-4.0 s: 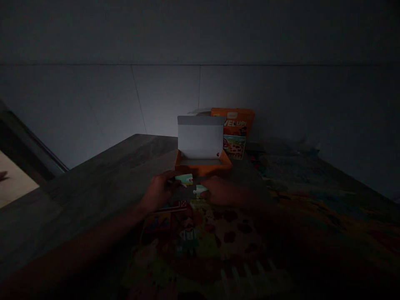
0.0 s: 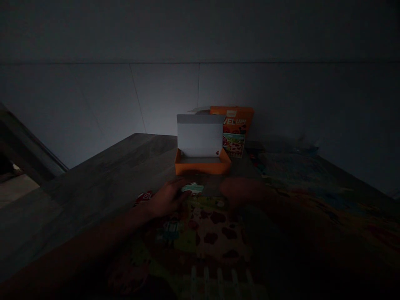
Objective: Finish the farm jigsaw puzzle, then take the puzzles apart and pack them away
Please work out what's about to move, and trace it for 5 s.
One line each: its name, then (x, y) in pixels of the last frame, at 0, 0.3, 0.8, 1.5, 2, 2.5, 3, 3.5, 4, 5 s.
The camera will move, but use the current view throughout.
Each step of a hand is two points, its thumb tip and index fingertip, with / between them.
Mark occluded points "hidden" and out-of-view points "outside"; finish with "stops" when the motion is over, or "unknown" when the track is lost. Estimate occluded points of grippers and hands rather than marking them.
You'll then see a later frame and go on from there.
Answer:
farm jigsaw puzzle: (186, 239) (186, 239) (186, 239) (186, 239) (186, 239) (186, 236) (185, 238) (185, 239) (185, 247) (209, 242)
stack of green and red jigsaw pieces: (192, 188) (191, 188) (192, 188) (190, 185) (187, 182) (188, 184) (190, 184) (190, 179) (166, 164) (179, 179)
left hand: (189, 192)/(196, 185) (189, 191)/(196, 185) (189, 192)/(196, 184) (188, 189)/(193, 182) (184, 183)/(187, 178) (182, 184)/(186, 180) (179, 187)/(187, 174) (183, 178)/(185, 179) (169, 160)/(168, 165) (182, 174)/(180, 178)

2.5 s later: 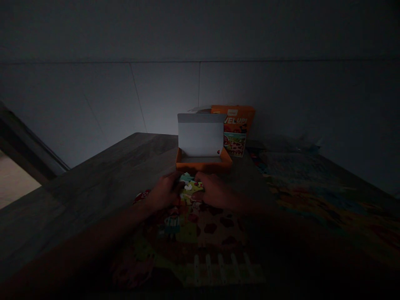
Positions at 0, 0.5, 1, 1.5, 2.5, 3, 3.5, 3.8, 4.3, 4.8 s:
farm jigsaw puzzle: (188, 233) (187, 236) (187, 237) (186, 244) (210, 240) (219, 245) (220, 249) stops
stack of green and red jigsaw pieces: (189, 182) (191, 183) (191, 177) (167, 163) (180, 178) (183, 183) (184, 182) (183, 179) (184, 181) (188, 183)
left hand: (183, 182)/(187, 178) (181, 185)/(189, 172) (184, 177)/(187, 178) (171, 159)/(169, 163) (184, 172)/(181, 177) (188, 176)/(187, 181) (187, 175)/(187, 179) (188, 174)/(186, 180) (188, 177)/(188, 179) (185, 173)/(187, 179)
right hand: (193, 198)/(194, 185) (189, 193)/(190, 181) (190, 185)/(194, 175) (175, 233)/(169, 230) (219, 226)/(217, 225) (206, 206)/(208, 201) (179, 209)/(192, 195) (176, 209)/(186, 193) (191, 197)/(187, 189) (189, 184)/(190, 181)

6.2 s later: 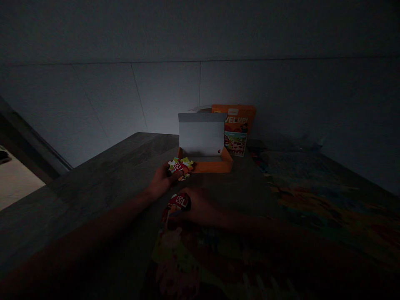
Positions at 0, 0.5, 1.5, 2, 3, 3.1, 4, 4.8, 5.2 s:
open orange cardboard box with white interior: (204, 152) (204, 152) (204, 152) (204, 152) (205, 164) stops
farm jigsaw puzzle: (219, 248) (219, 248) (219, 248) (219, 248) (219, 248) (219, 248) (210, 231) (210, 231) (211, 234)
stack of green and red jigsaw pieces: (181, 168) (181, 170) (189, 175) (195, 169) (220, 168) stops
left hand: (184, 171)/(180, 169) (184, 173)/(180, 169) (184, 173)/(184, 174) (180, 167)/(183, 156) (179, 184)/(178, 187) (182, 183)/(180, 185) (187, 219)/(196, 194) (191, 210)/(194, 189) (198, 200)/(199, 191)
right hand: (172, 222)/(177, 199) (172, 216)/(178, 204) (194, 176)/(197, 172) (195, 169)/(202, 163) (225, 164)/(222, 156) (225, 161)/(224, 158) (214, 207)/(217, 203) (208, 208)/(209, 199) (213, 206)/(208, 201)

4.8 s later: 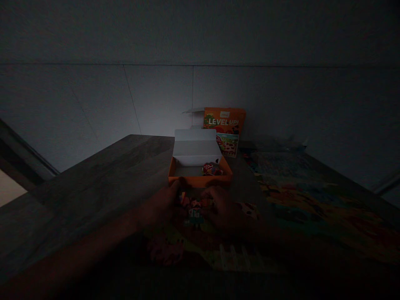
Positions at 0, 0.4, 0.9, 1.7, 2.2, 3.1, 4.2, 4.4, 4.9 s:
farm jigsaw puzzle: (203, 231) (203, 233) (201, 232) (196, 224) (197, 226) (197, 227) (198, 229) (192, 231) (191, 231)
stack of pink and brown jigsaw pieces: (186, 199) (188, 193) (190, 197) (186, 194) (186, 195) (185, 189) (193, 202) (193, 200) (191, 195)
left hand: (184, 211)/(188, 191) (191, 201)/(192, 192) (190, 205)/(198, 199) (184, 198)/(187, 192) (183, 196)/(188, 192) (186, 193)/(188, 184) (188, 211)/(193, 200) (190, 210)/(195, 198) (189, 202)/(194, 187)
right hand: (201, 209)/(203, 199) (205, 206)/(201, 201) (212, 207)/(204, 190) (207, 199)/(211, 203) (207, 202)/(208, 205) (198, 228)/(205, 210) (224, 227)/(217, 199) (212, 233)/(210, 199) (205, 212)/(208, 202)

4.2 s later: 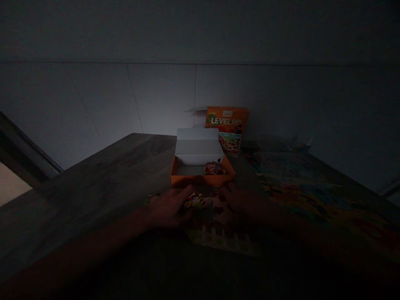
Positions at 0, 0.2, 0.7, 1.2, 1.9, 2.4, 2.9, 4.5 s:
farm jigsaw puzzle: (201, 227) (195, 229) (194, 229) (194, 231) (185, 223) (186, 221) (185, 224) hidden
stack of pink and brown jigsaw pieces: (196, 200) (195, 199) (194, 193) (198, 198) (189, 190) (189, 190) (190, 191) (193, 202)
left hand: (191, 210)/(196, 198) (192, 209)/(198, 196) (192, 200)/(196, 185) (199, 206)/(200, 197) (186, 199)/(192, 184) (187, 198)/(195, 185) (187, 200)/(194, 188) (194, 210)/(196, 207)
right hand: (227, 226)/(219, 198) (214, 232)/(212, 198) (207, 210)/(210, 200) (201, 214)/(203, 188) (219, 225)/(214, 198) (214, 193)/(215, 190) (213, 199)/(215, 198) unknown

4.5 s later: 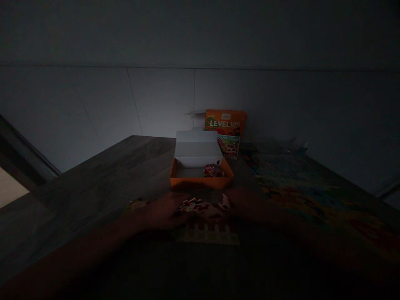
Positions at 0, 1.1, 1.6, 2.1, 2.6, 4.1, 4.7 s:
farm jigsaw puzzle: hidden (192, 227) (194, 223) (196, 212) (146, 212) stops
stack of pink and brown jigsaw pieces: (193, 205) (194, 201) (192, 194) (192, 193) (194, 198) (192, 192) (195, 200)
left hand: (193, 213)/(195, 209) (193, 209)/(198, 204) (193, 200)/(195, 196) (193, 199)/(193, 199) (195, 203)/(195, 200) (188, 192)/(187, 191) (191, 201)/(192, 197)

